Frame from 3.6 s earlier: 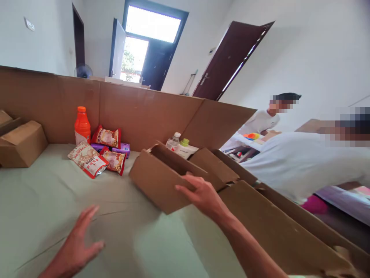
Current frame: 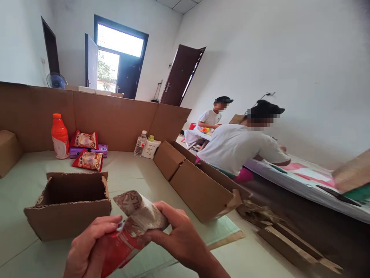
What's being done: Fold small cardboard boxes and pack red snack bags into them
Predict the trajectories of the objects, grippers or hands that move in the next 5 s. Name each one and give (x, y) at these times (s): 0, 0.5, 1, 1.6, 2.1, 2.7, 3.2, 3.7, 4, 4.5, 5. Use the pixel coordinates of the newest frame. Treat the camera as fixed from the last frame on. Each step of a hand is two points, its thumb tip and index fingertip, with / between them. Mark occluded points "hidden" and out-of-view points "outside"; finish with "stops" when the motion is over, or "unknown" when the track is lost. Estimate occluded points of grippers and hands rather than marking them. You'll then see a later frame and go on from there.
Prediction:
small cardboard box: (72, 206) (72, 206) (72, 206) (67, 204) (67, 200) (71, 198) (70, 200) (27, 209) outside outside outside
red and white squirrel snack bag: (130, 230) (120, 210) (110, 189) (67, 206) (69, 202) (72, 198) hidden hidden hidden hidden hidden

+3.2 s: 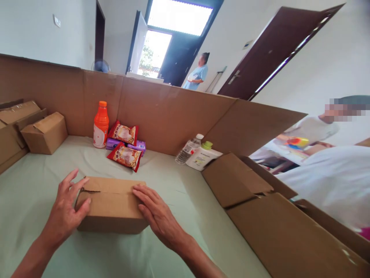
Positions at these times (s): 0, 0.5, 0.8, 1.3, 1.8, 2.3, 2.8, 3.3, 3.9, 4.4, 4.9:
small cardboard box: (113, 205) (72, 204) (3, 177) (8, 162) (16, 156) stops
small cardboard box: (292, 239) (292, 239) (292, 239) (292, 239) (292, 239) (292, 239) (292, 239) (279, 238) (119, 204) (118, 204) (118, 207)
red walnut snack bag: (126, 157) (126, 157) (126, 157) (126, 157) (126, 157) (126, 157) (126, 157) (126, 157) (126, 157) (126, 157) (134, 158)
left hand: (86, 196)/(88, 181) (55, 227)/(57, 201) (7, 188)/outside outside (66, 171)/(64, 162) (73, 174)/(70, 168) unknown
right hand: (137, 204)/(128, 192) (120, 178)/(117, 168) (101, 194)/(100, 190) (103, 201)/(99, 199) (104, 201)/(99, 199) (103, 199)/(98, 198) (142, 186)/(141, 176) (293, 234)/(279, 225) (135, 238)/(141, 225) (148, 162)/(146, 159) (140, 155)/(142, 158)

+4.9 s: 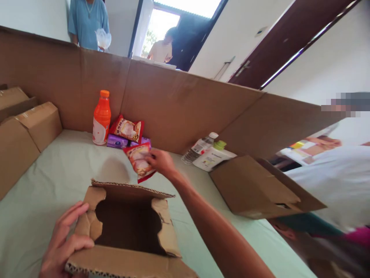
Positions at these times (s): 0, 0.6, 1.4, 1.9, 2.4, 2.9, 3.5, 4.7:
small cardboard box: (127, 235) (129, 241) (134, 235) (134, 228) (132, 225) (124, 219) (62, 152) (57, 132)
red walnut snack bag: (140, 161) (124, 228) (115, 218) (129, 225) hidden hidden hidden hidden
right hand: (147, 157)/(149, 160) (162, 241)/(157, 256) (143, 226)/(139, 230) (185, 273)/(166, 228) (168, 229)/(161, 206) (156, 207)/(145, 202) (117, 192)/(114, 183) (279, 186)/(276, 178)

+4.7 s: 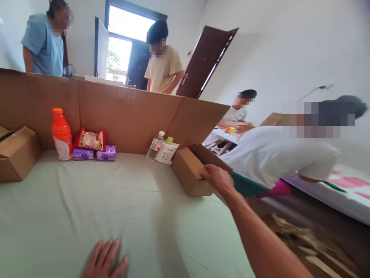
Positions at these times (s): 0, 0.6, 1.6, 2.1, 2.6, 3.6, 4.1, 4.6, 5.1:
small cardboard box: (195, 171) (48, 257) (53, 229) (56, 231) (59, 232) (40, 248) (32, 248) (51, 240) (58, 245)
red walnut snack bag: (90, 139) (90, 139) (90, 139) (95, 139) (106, 141) (67, 230) (59, 235) stops
right hand: (202, 169)/(201, 164) (110, 252)/(106, 269) (122, 173)/(123, 178) unknown

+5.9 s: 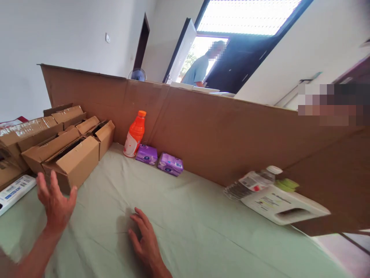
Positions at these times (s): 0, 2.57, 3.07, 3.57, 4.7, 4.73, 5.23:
small cardboard box: (75, 164) (66, 167) (74, 172) (72, 163) (76, 167) stops
red walnut snack bag: (150, 220) (150, 220) (100, 172) (62, 134) (136, 162) stops
left hand: (76, 184)/(55, 171) (108, 177)/(107, 171) (106, 174)/(104, 168) (103, 170)/(98, 160) (102, 178)/(99, 167) stops
right hand: (133, 231)/(129, 218) (74, 150)/(77, 156) unknown

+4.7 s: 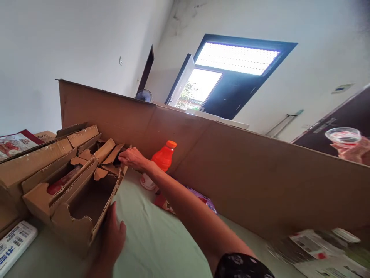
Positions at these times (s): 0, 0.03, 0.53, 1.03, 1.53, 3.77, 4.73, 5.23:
small cardboard box: (90, 207) (91, 208) (91, 208) (92, 208) (90, 209) (96, 212) (98, 206) hidden
red walnut snack bag: hidden hidden hidden hidden (115, 151) hidden (234, 253) hidden
red rice cracker bag: hidden hidden hidden hidden hidden (100, 144) (200, 186) (200, 186)

